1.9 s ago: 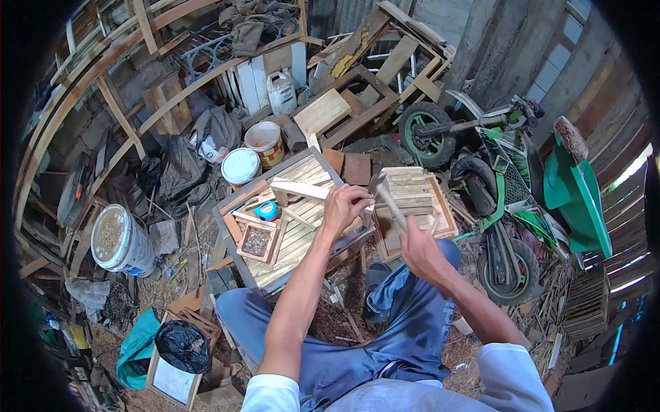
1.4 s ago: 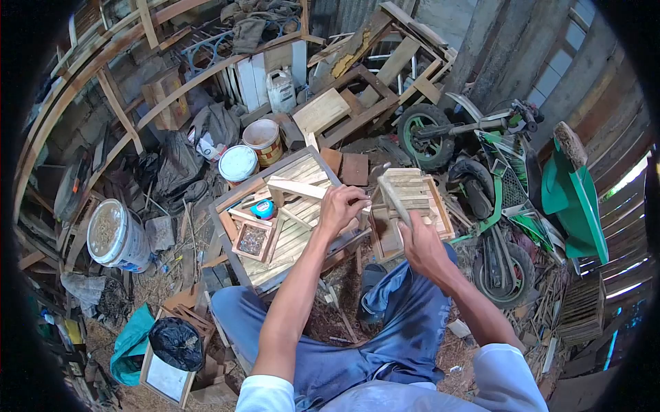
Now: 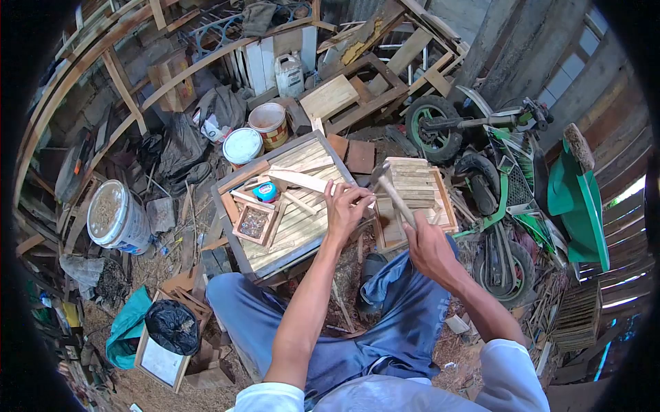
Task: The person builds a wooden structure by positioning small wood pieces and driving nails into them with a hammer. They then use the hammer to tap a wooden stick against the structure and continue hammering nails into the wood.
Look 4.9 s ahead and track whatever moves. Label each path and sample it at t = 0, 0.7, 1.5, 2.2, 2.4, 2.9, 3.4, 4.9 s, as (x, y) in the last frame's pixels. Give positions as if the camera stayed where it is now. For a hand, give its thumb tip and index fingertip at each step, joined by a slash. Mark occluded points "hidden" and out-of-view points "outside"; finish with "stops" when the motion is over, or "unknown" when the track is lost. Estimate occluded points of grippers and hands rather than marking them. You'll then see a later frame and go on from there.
hammer with wooden handle: (397, 200) (405, 197) (395, 213) (417, 208) (410, 198) (399, 198) (405, 188) (403, 186)
left hand: (373, 200)/(370, 197) (373, 201)/(369, 199) (370, 204)/(368, 202) (375, 186)/(372, 185) (375, 192)/(371, 190) stops
right hand: (406, 227)/(416, 224) (408, 226)/(415, 225) (407, 237)/(416, 235) (423, 234)/(428, 235) (417, 225)/(423, 228) (411, 218)/(418, 216) stops

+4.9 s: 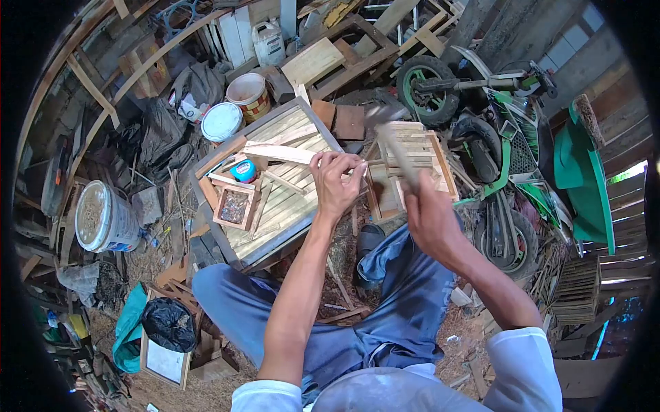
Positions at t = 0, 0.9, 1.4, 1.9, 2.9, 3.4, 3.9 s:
hammer with wooden handle: (399, 157) (404, 153) (389, 170) (387, 176) (387, 173) (412, 187) (401, 178)
left hand: (365, 168)/(359, 168) (366, 166)/(361, 167) (363, 167)/(358, 168) (364, 168)/(359, 170) (363, 163)/(358, 163) (351, 143)/(349, 141) (352, 142)/(339, 156)
right hand: (406, 192)/(418, 191) (412, 188)/(421, 188) (408, 199)/(416, 194) (403, 202)/(414, 198) (403, 195)/(414, 194) (417, 214)/(418, 211) (409, 210)/(409, 211)

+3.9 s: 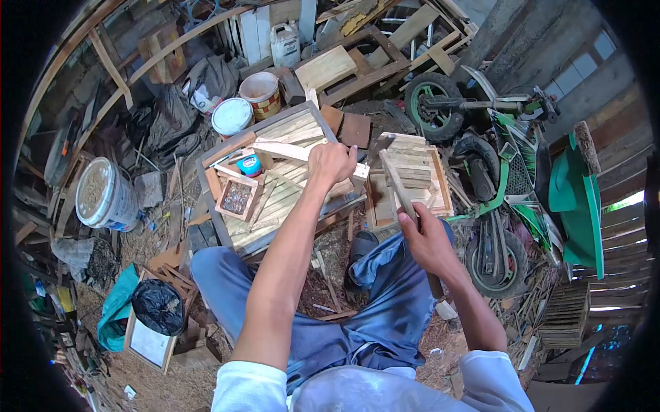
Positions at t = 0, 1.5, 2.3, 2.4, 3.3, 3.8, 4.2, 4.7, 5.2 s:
hammer with wooden handle: (398, 185) (402, 167) (412, 182) (412, 183) (391, 189) (401, 173) (416, 172) (393, 189) (416, 168)
pale wooden frame piece with legs: (309, 156) (310, 157) (311, 155) (311, 157) (308, 170) stops
right hand: (402, 216)/(403, 217) (406, 205)/(414, 207) (419, 216)/(426, 219) (420, 217)/(425, 218) (400, 216)/(410, 217) (406, 210)/(414, 210) (407, 214)/(414, 212) (403, 214)/(411, 216) (410, 206)/(416, 207)

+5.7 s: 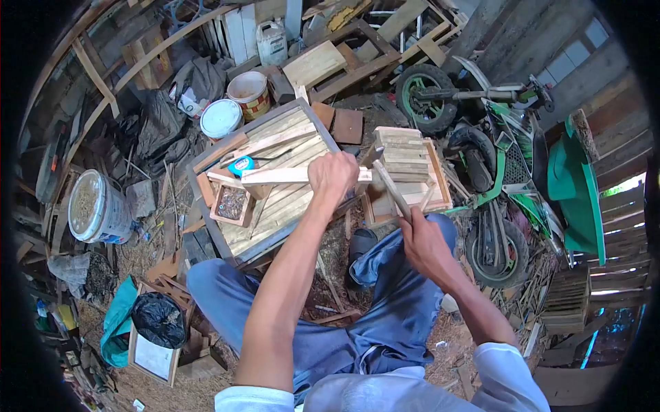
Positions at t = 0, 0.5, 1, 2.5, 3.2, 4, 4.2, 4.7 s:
hammer with wooden handle: (392, 190) (420, 171) (392, 191) (423, 208) (411, 182) (401, 174) (395, 188) (415, 169)
pale wooden frame piece with legs: (306, 175) (305, 176) (305, 179) (312, 188) (313, 194) stops
left hand: (345, 154)/(339, 171) (347, 157)/(340, 173) (345, 154)/(338, 170) (363, 177)/(347, 166) (361, 184)/(348, 169) stops
right hand: (404, 220)/(410, 216) (410, 214)/(416, 212) (404, 218)/(412, 216) (425, 240)/(424, 241) (417, 211)/(423, 215) (410, 212)/(417, 212) (407, 218)/(413, 216) (416, 208)/(424, 210)

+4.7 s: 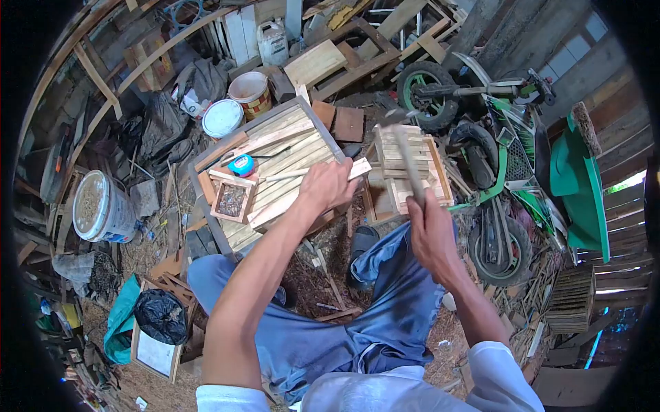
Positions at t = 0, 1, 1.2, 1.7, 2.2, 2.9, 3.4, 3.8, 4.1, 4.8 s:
hammer with wooden handle: (409, 163) (415, 176) (408, 169) (398, 142) (382, 180) (385, 170) (399, 154) (410, 149) (403, 153) (412, 162)
right hand: (410, 203)/(419, 204) (416, 212)/(421, 217) (411, 203)/(415, 207) (403, 181)/(411, 183) (396, 199)/(404, 203) (398, 193)/(406, 196) (408, 191)/(414, 198) (407, 192)/(414, 193) (407, 191)/(413, 197) (412, 200)/(419, 202)

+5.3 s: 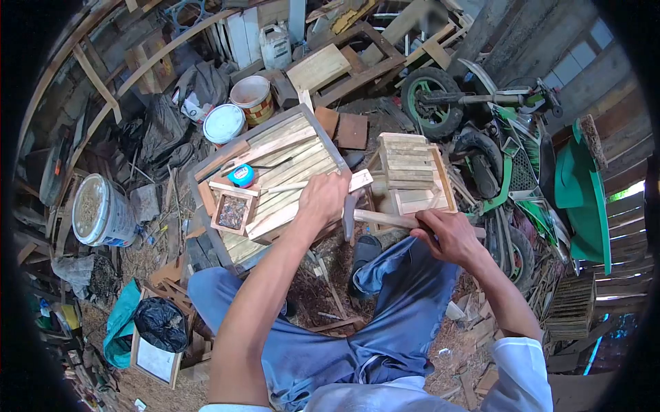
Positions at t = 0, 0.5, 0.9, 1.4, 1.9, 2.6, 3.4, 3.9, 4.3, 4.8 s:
hammer with wooden handle: (389, 219) (403, 209) (412, 212) (417, 210) (398, 207) (398, 198) (401, 194) (397, 203) (409, 189) (413, 170)
left hand: (355, 193)/(342, 179) (359, 192)/(344, 179) (360, 192)/(343, 181) (360, 194)/(341, 182) (355, 190)/(335, 190) (363, 190)/(337, 189) (358, 191)/(340, 189) (361, 189)/(338, 183) (363, 191)/(338, 187) (368, 192)/(342, 187)
right hand: (414, 232)/(423, 222) (425, 224)/(435, 219) (432, 231)/(441, 226) (434, 229)/(443, 225) (418, 224)/(428, 214) (418, 223)/(426, 215) (418, 221)/(422, 213) (419, 231)/(420, 219) (433, 208)/(440, 203) (429, 188)/(438, 187)

